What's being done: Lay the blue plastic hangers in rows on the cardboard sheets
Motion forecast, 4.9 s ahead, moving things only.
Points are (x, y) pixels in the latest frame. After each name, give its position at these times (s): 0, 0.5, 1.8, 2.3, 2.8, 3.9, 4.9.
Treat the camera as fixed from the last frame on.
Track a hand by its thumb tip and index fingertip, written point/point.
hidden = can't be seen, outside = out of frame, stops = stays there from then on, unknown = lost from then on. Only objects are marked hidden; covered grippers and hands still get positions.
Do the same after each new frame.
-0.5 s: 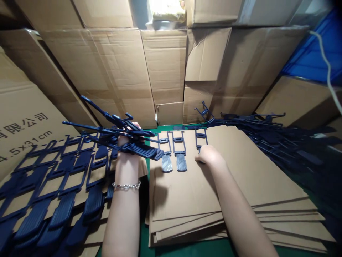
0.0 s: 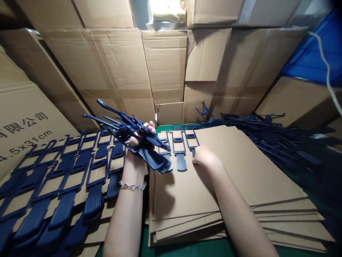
bunch of blue plastic hangers: (135, 139) hidden (137, 142) (141, 141) (144, 143) (150, 146) (152, 146)
blue plastic hanger: hidden hidden (222, 143) (215, 148) (208, 147) stops
blue plastic hanger: hidden hidden hidden hidden hidden (227, 129) (222, 143)
right hand: (198, 162)/(195, 159) (181, 140)/(173, 132) (223, 150)/(225, 152) (213, 160)/(214, 158) (205, 157)/(208, 157) (227, 142)/(234, 148) (231, 154)/(226, 146)

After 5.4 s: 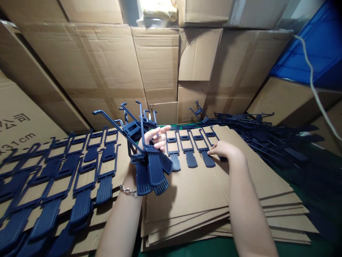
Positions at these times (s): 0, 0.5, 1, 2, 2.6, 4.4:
bunch of blue plastic hangers: (145, 148) (154, 151) (148, 145) (110, 146) (128, 145) (120, 143)
blue plastic hanger: (215, 143) (201, 149) stops
blue plastic hanger: hidden hidden (169, 134) (163, 201) (159, 208) (155, 205)
left hand: (161, 128)/(168, 126) (178, 142)/(179, 145) (168, 133)/(170, 129) (127, 121)/(137, 121) (139, 121)/(153, 128) (137, 132)/(140, 126)
right hand: (209, 153)/(211, 155) (185, 133)/(182, 129) (173, 146)/(171, 131) (162, 204)/(165, 192) (163, 200)/(158, 194) (201, 219)/(199, 196)

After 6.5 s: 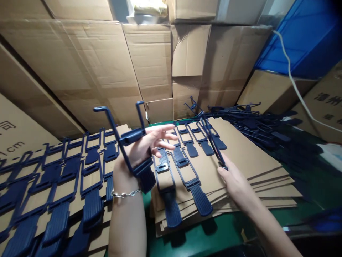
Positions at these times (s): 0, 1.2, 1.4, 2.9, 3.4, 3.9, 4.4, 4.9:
blue plastic hanger: (214, 144) (207, 173) stops
blue plastic hanger: (133, 150) (149, 150) (154, 151) (223, 172) stops
bunch of blue plastic hangers: hidden hidden hidden (180, 120) (179, 122) (177, 124) (169, 125) (170, 113)
left hand: (163, 127)/(174, 128) (166, 120)/(176, 127) (166, 118)/(182, 127) (150, 140)/(149, 146) (151, 141)/(152, 145) (153, 140)/(154, 143) (153, 141)/(153, 144) (149, 140)/(151, 142)
right hand: (217, 167)/(215, 150) (207, 179)/(209, 171) (203, 173)/(203, 163) (231, 171)/(229, 169) (185, 120)/(185, 117) (184, 123)/(185, 122) (176, 124)/(178, 122) (180, 109)/(180, 109)

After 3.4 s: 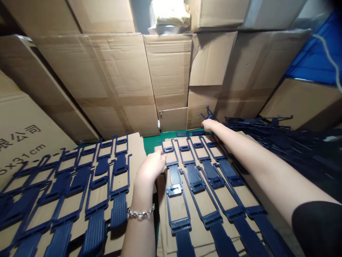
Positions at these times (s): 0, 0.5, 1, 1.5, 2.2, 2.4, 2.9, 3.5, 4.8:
bunch of blue plastic hangers: (194, 133) (190, 133) (181, 134) (184, 122) (200, 121) (208, 114) (209, 130) (208, 130) (209, 81)
left hand: (164, 154)/(165, 159) (166, 154)/(167, 157) (166, 155)/(166, 158) (163, 154)/(164, 155) (163, 154)/(164, 157) (165, 154)/(166, 158) (166, 155)/(166, 157) (168, 155)/(167, 158) (181, 146)/(178, 138)
right hand: (200, 131)/(201, 128) (199, 133)/(199, 131) (189, 133)/(191, 131) (196, 119)/(195, 118) (212, 117)/(210, 116) (221, 115)/(220, 117) (220, 129)/(216, 125) (216, 126)/(215, 127) (213, 93)/(215, 91)

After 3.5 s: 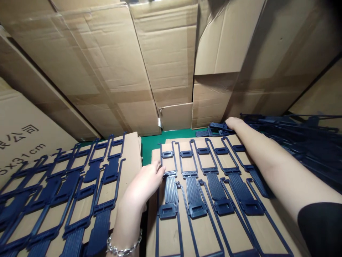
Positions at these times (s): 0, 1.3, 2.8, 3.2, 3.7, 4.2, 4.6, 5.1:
bunch of blue plastic hangers: (217, 130) (220, 65) (166, 164) (156, 168) (169, 180) (139, 153) (136, 152) (118, 144)
blue plastic hanger: hidden hidden hidden (220, 163) outside (335, 236) outside outside
left hand: (163, 166)/(164, 166) (175, 164)/(174, 148) (158, 148)/(161, 147) (159, 155)/(152, 147) (171, 161)/(163, 148) (140, 151)/(133, 144) (137, 153)/(130, 142) (118, 150)/(109, 143)
right hand: (227, 125)/(226, 126) (226, 86)/(230, 81) (169, 157)/(171, 138) (218, 153)/(202, 131) (327, 223)/(328, 237) outside/(326, 236) outside outside

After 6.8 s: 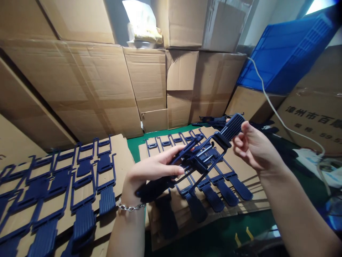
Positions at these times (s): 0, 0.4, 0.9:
bunch of blue plastic hangers: (179, 166) (174, 164) (150, 158)
blue plastic hanger: (216, 145) (240, 141) (233, 148)
left hand: (185, 171)/(193, 148) (183, 160)/(190, 144) (156, 150)/(160, 138)
right hand: (242, 122)/(242, 133) (285, 116)/(286, 131) (246, 161)/(240, 158)

